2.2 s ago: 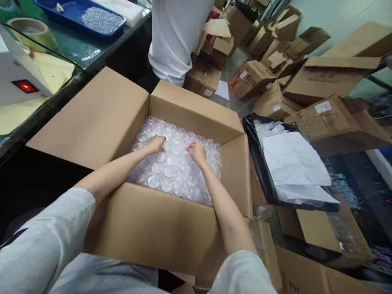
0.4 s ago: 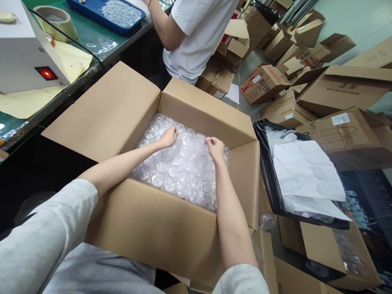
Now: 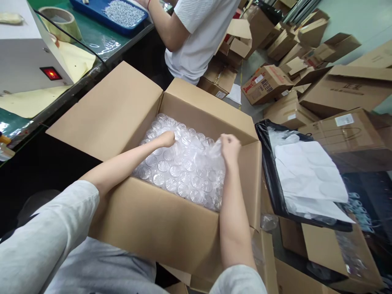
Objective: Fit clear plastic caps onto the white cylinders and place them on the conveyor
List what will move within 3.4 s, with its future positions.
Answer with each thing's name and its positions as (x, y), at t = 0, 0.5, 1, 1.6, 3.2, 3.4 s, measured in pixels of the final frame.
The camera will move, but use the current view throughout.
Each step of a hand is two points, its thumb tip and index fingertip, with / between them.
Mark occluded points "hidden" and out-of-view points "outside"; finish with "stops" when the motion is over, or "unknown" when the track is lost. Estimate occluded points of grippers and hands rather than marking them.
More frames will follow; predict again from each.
thin clear plastic wrap: (202, 154) (188, 152) (204, 156) (207, 160) (189, 158) (201, 150)
left hand: (181, 141)/(178, 140) (181, 131)/(176, 137) (176, 140)/(172, 138) (174, 156)/(173, 152) unknown
right hand: (219, 133)/(216, 140) (187, 146)/(190, 148) (208, 140)/(206, 142) (210, 141)/(210, 145) (189, 143)/(187, 146) (211, 133)/(208, 140)

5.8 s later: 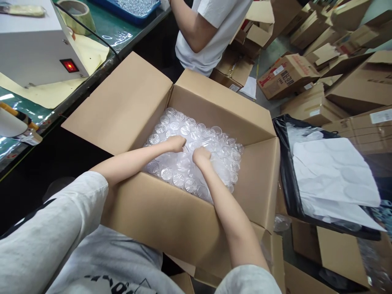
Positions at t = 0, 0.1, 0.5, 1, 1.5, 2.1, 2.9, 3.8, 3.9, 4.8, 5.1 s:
thin clear plastic wrap: (205, 163) (206, 164) (198, 161) (234, 155) (215, 152) (189, 156) (204, 170) (200, 161) (208, 156) (210, 150) (206, 164)
left hand: (186, 150)/(184, 147) (180, 154)/(178, 147) (173, 161)/(170, 155) unknown
right hand: (188, 155)/(193, 152) (189, 153)/(194, 151) (186, 148)/(189, 150) (237, 140)/(241, 139) (231, 143)/(229, 142) (176, 169)/(176, 166) (197, 181)/(188, 184) (205, 151)/(205, 154) (217, 146)/(216, 149) (223, 138)/(222, 145) (209, 155)/(211, 158)

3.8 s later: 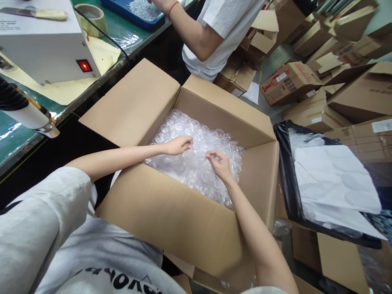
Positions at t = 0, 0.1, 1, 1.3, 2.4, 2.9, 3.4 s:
thin clear plastic wrap: (203, 162) (212, 158) (216, 153) (212, 167) (190, 155) (226, 158) (228, 175)
left hand: (188, 147)/(190, 150) (191, 146)/(191, 147) (178, 166)/(181, 162) (173, 173)/(180, 172) (190, 143)/(189, 140) unknown
right hand: (209, 152)/(209, 156) (222, 147)/(220, 151) (228, 140)/(226, 147) (213, 156)/(214, 159) (195, 150)/(197, 146) (241, 144)/(236, 143) (189, 176)/(193, 168)

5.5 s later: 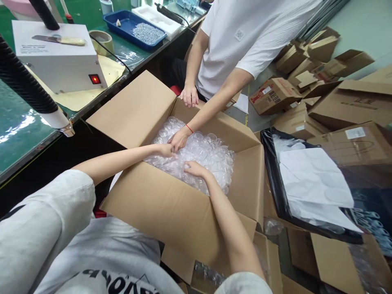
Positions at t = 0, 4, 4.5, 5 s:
white cylinder with wires: hidden outside outside (18, 243)
clear plastic cap: hidden hidden (70, 209) (64, 197)
left hand: (181, 153)/(178, 150) outside outside (38, 223)/(52, 218)

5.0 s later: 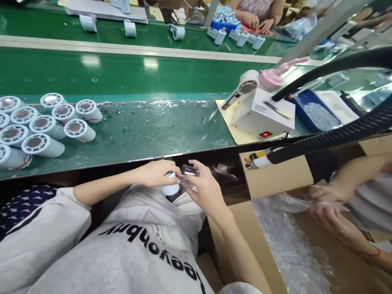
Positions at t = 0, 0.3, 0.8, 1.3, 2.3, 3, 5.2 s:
white cylinder with wires: (171, 184) (178, 178) (178, 181) (176, 187) (196, 198) (194, 192) hidden
clear plastic cap: (189, 176) (190, 182) (192, 188) (187, 191) (204, 203) (199, 195) hidden
left hand: (179, 181)/(179, 182) (181, 193)/(187, 172) (177, 195)/(186, 169) (171, 205)/(189, 175) (185, 215)/(208, 188) (183, 209)/(206, 184) unknown
right hand: (186, 182)/(179, 178) (191, 180)/(190, 189) (183, 196)/(184, 183) (183, 204)/(187, 184) (198, 214)/(204, 192) (206, 196)/(202, 188) (259, 201)/(256, 203)

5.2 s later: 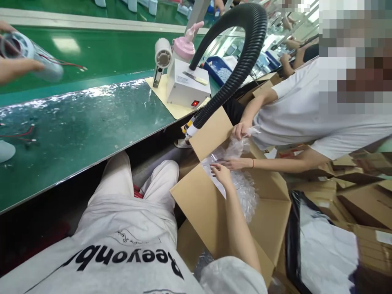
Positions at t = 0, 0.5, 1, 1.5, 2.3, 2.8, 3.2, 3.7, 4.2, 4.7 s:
white cylinder with wires: (5, 151) (5, 151) (52, 157) (126, 177) (134, 180) (133, 185) (134, 187) (135, 188) (137, 181) (178, 151)
clear plastic cap: hidden hidden (185, 173) (147, 176) (147, 180) (143, 184) (141, 186) (142, 187) (144, 181) (181, 155)

